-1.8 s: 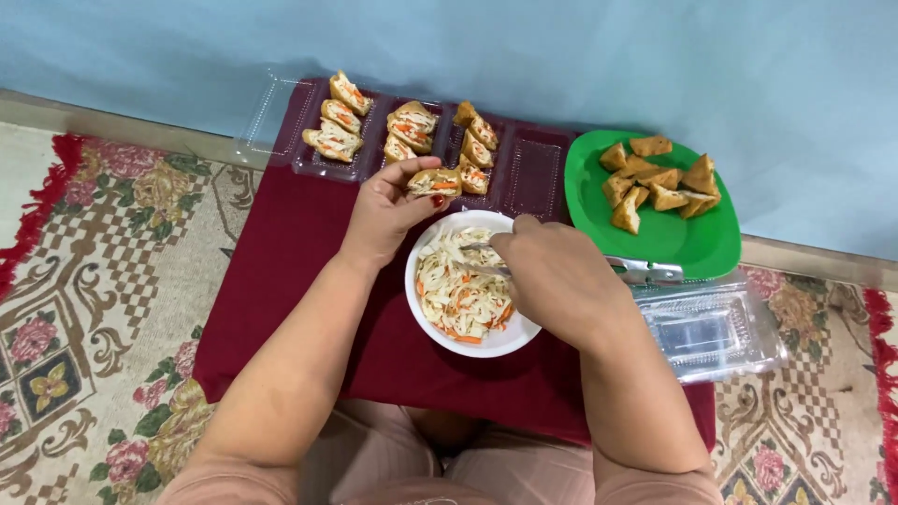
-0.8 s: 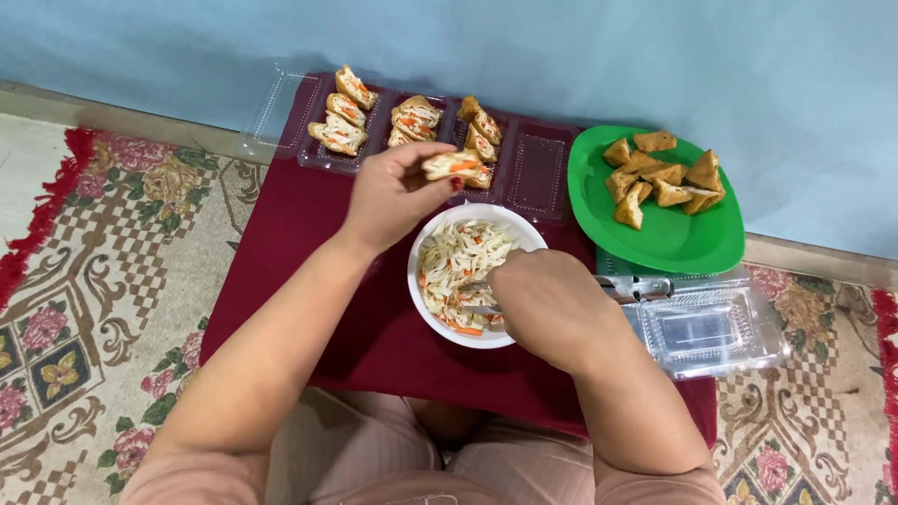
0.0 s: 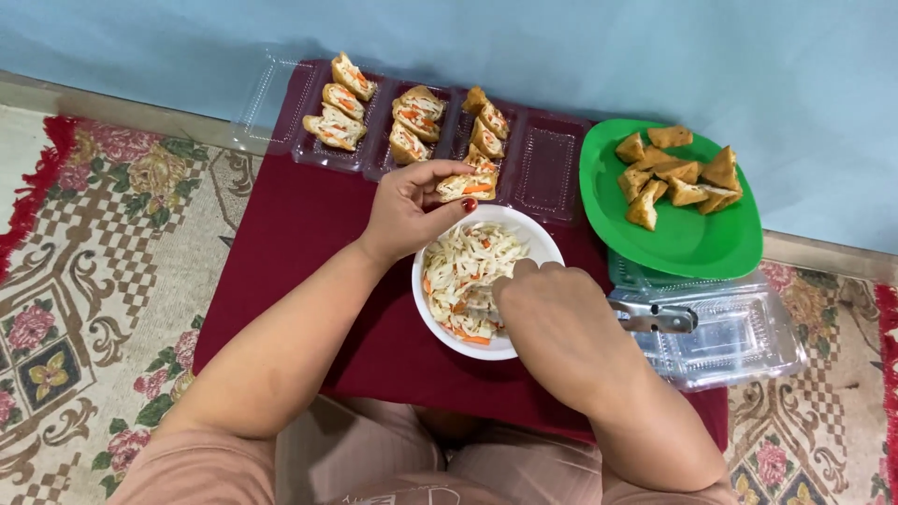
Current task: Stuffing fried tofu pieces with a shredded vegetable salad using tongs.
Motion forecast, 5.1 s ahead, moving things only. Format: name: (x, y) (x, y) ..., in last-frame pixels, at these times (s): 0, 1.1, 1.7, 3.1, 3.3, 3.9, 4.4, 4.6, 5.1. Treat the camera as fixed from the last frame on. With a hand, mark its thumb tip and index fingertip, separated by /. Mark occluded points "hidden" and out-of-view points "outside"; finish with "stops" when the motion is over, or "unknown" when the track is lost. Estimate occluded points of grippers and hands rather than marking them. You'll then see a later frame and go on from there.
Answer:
stuffed fried tofu piece: (467, 187) (470, 215) (466, 220) (439, 179) (438, 170) (445, 169) (449, 171) (462, 186) (469, 200)
metal tongs: (578, 309) (628, 259) (617, 262) (626, 294) (623, 293) (610, 282) (618, 277) (632, 274) (610, 246)
left hand: (472, 209)/(468, 171) (456, 238)/(481, 203) (464, 241)/(486, 208) (427, 174)/(442, 165) (425, 167)/(438, 153) (431, 168)/(448, 149) (439, 186)/(451, 147) (441, 212)/(470, 165) (450, 222)/(477, 184)
right hand: (524, 299)/(522, 309) (563, 266)/(544, 221) (551, 251)/(543, 224) (551, 286)/(549, 226) (553, 302)/(540, 247) (548, 301)/(531, 254) (556, 275)/(545, 267) (555, 262)/(549, 230) (552, 229)/(544, 194)

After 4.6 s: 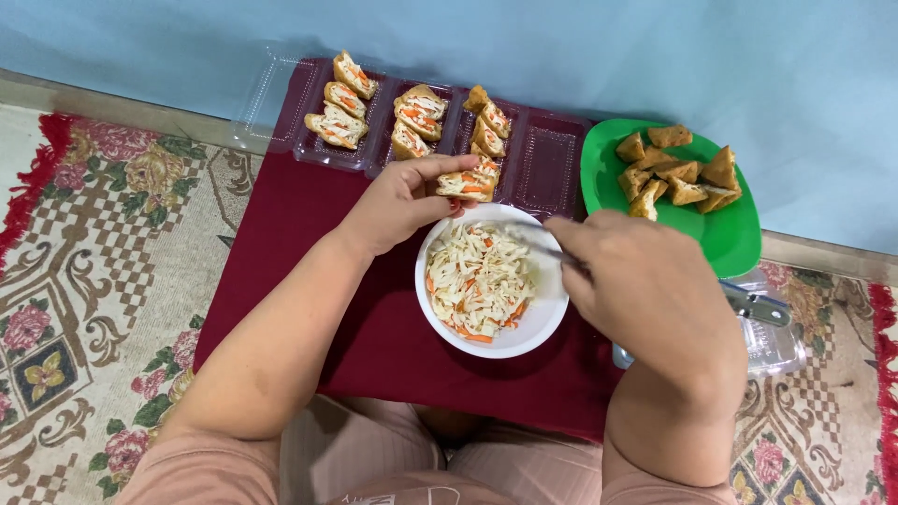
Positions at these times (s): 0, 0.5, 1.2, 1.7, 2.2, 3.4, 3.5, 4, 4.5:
stuffed fried tofu piece: (466, 185) (474, 199) (470, 199) (470, 198) (465, 182) (457, 187) (456, 187) (451, 185) (446, 182)
metal tongs: (638, 274) (617, 245) (603, 250) (618, 259) (619, 248) (580, 234) (589, 235) (589, 250) (585, 285)
left hand: (445, 210)/(475, 164) (454, 221)/(482, 183) (449, 220)/(479, 184) (450, 221)/(479, 180) (455, 208)/(469, 164) (452, 207)/(464, 167) (451, 204)/(462, 168) (456, 200)/(464, 176) (449, 187)/(456, 172)
right hand: (562, 261)/(555, 230) (559, 228)/(551, 193) (545, 248)/(534, 194) (549, 255)/(540, 203) (556, 233)/(545, 192) (537, 233)/(519, 183) (546, 235)/(528, 185) (533, 237)/(520, 191) (536, 259)/(527, 196)

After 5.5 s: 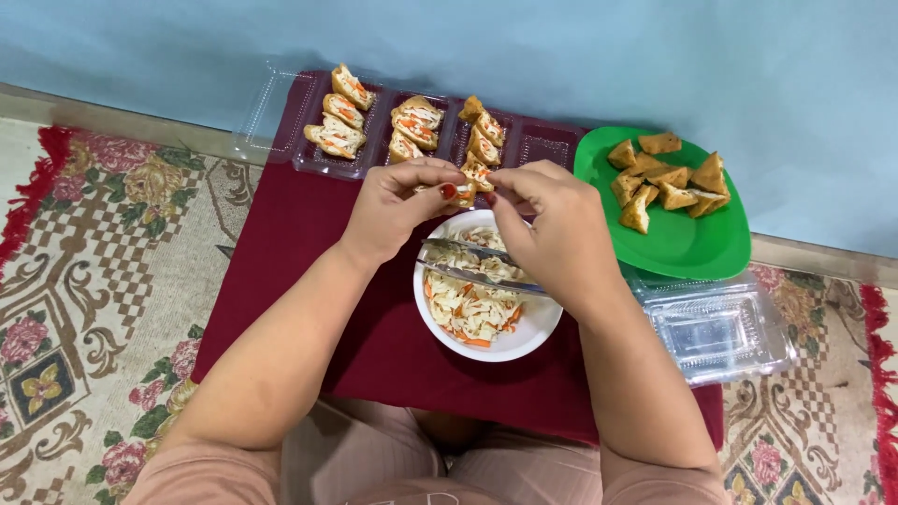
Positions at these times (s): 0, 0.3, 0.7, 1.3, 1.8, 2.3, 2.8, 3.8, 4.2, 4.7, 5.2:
stuffed fried tofu piece: (452, 194) (452, 193) (449, 192) (451, 197) (449, 199) (455, 192) (456, 203) (445, 190) (443, 192) (424, 204) (426, 211)
metal tongs: (533, 272) (533, 272) (533, 272) (533, 272) (533, 272) (533, 272) (533, 272) (559, 293) (588, 312) (623, 338) (636, 323)
left hand: (453, 189)/(458, 176) (460, 196)/(461, 179) (459, 194)/(457, 178) (461, 202)/(461, 189) (459, 204)/(464, 188) (455, 189)/(463, 171) (449, 200)/(454, 183) (438, 176)/(446, 170) (425, 194)/(442, 173) (418, 206)/(424, 185) (432, 212)/(427, 194)
right hand: (500, 200)/(488, 184) (487, 197)/(474, 180) (490, 199)/(471, 192) (490, 202)/(478, 191) (482, 199)/(475, 192) (490, 199)/(480, 191) (496, 202)/(485, 179) (514, 303)/(516, 257) (555, 315)/(555, 270) (587, 332)/(565, 312) (584, 321)/(577, 326)

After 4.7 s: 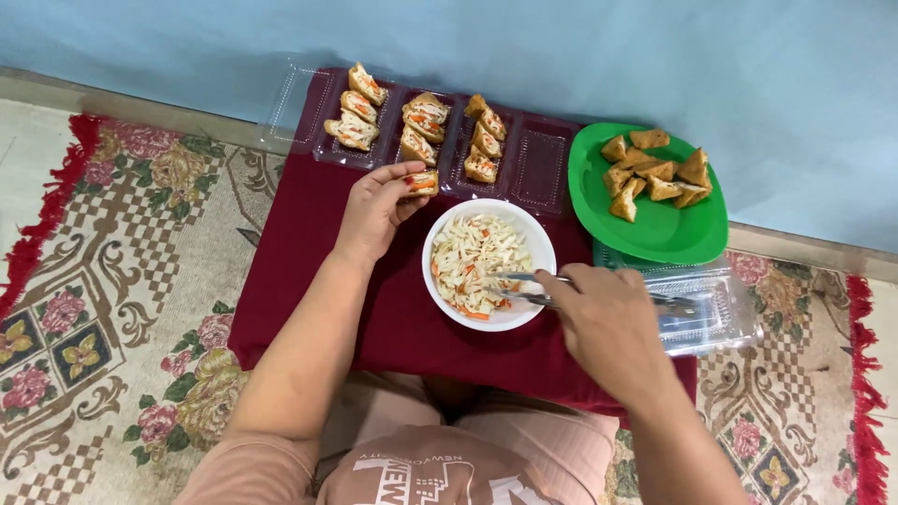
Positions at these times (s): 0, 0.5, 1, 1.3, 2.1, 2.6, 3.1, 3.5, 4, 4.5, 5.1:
stuffed fried tofu piece: (418, 182) (419, 189) (426, 187) (448, 214) (447, 211) (445, 208) (446, 208) (454, 217) (456, 219) (458, 221) (422, 203)
metal tongs: (589, 295) (596, 279) (630, 284) (598, 284) (581, 283) (567, 288) (574, 281) (579, 253) (569, 250) (581, 254) (571, 275)
left hand: (412, 184)/(418, 165) (425, 189)/(421, 173) (437, 206)/(430, 167) (450, 238)/(451, 199) (451, 233)/(449, 195) (451, 231)/(447, 193) (454, 230)/(449, 195) (456, 236)/(454, 203) (462, 239)/(458, 204) (460, 239)/(461, 205) (426, 198)/(420, 187)
right hand: (560, 292)/(541, 275) (554, 279)/(549, 284) (597, 280)/(576, 273) (567, 296)/(570, 262) (549, 277)/(535, 256) (543, 295)/(531, 265) (550, 292)/(532, 264) (563, 266)/(548, 229) (546, 247)/(527, 222) (550, 251)/(531, 218) (542, 274)/(535, 244)

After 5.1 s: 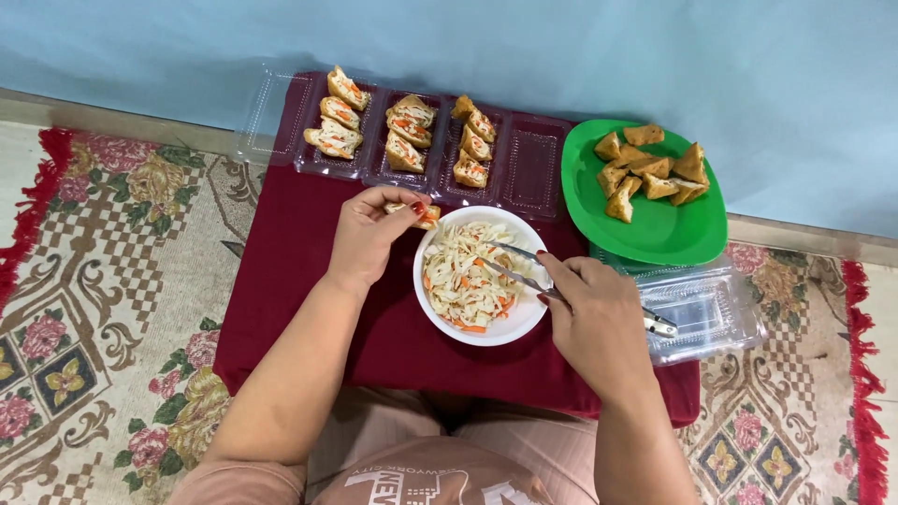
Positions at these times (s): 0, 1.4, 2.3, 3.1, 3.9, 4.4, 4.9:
stuffed fried tofu piece: (418, 215) (405, 209) (412, 198) (429, 215) (437, 224) (436, 223) (416, 211)
metal tongs: (575, 289) (569, 294) (564, 296) (560, 271) (548, 265) (556, 267) (532, 257)
left hand: (422, 210)/(416, 198) (413, 211)/(408, 195) (419, 206)/(417, 178) (425, 233)/(426, 190) (437, 243)/(441, 202) (440, 240)/(441, 203) (413, 217)/(413, 189)
right hand: (545, 287)/(537, 256) (541, 296)/(532, 261) (534, 293)/(512, 272) (541, 281)/(528, 250) (526, 272)/(510, 243) (530, 272)/(516, 244) (503, 258)/(499, 221)

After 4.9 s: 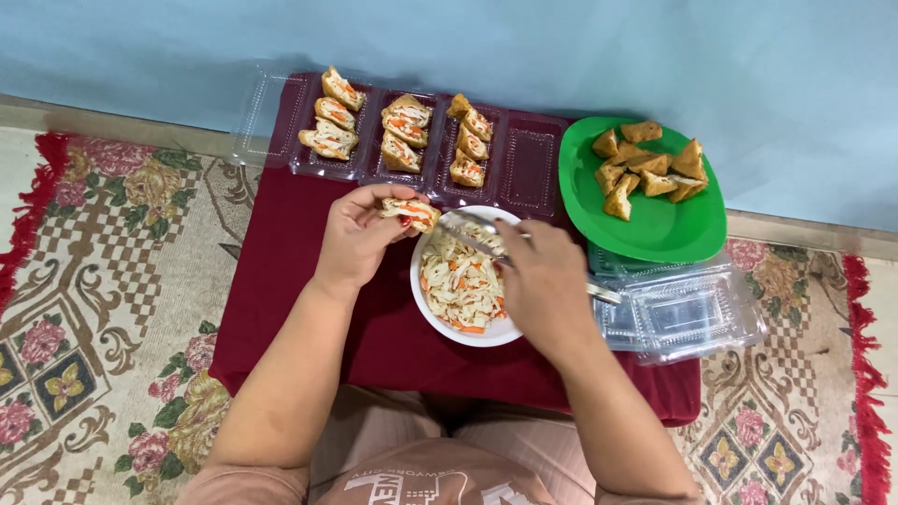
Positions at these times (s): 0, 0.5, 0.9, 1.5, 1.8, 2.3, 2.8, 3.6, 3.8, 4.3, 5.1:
stuffed fried tofu piece: (411, 213) (425, 222) (426, 224) (429, 230) (429, 231) (428, 230) (426, 235) (412, 217) (408, 213) (398, 208) (396, 204)
metal tongs: (528, 258) (522, 264) (522, 264) (522, 264) (522, 264) (522, 264) (522, 264) (520, 264) (520, 267) (529, 269) (564, 288)
left hand: (408, 220)/(407, 191) (430, 237)/(430, 203) (430, 242)/(435, 208) (433, 253)/(441, 211) (431, 251)/(439, 214) (423, 242)/(436, 216) (429, 245)/(436, 226) (412, 213)/(406, 201) (410, 209)/(404, 194) (408, 210)/(400, 191) (402, 208)/(397, 189)
right hand: (499, 260)/(494, 223) (443, 237)/(441, 225) (444, 226)/(438, 226) (452, 229)/(443, 227) (449, 225)/(442, 222) (446, 235)/(447, 228) (448, 236)/(446, 226) (477, 269)/(484, 216) (487, 272)/(487, 224) (510, 272)/(502, 225) (536, 292)/(505, 257)

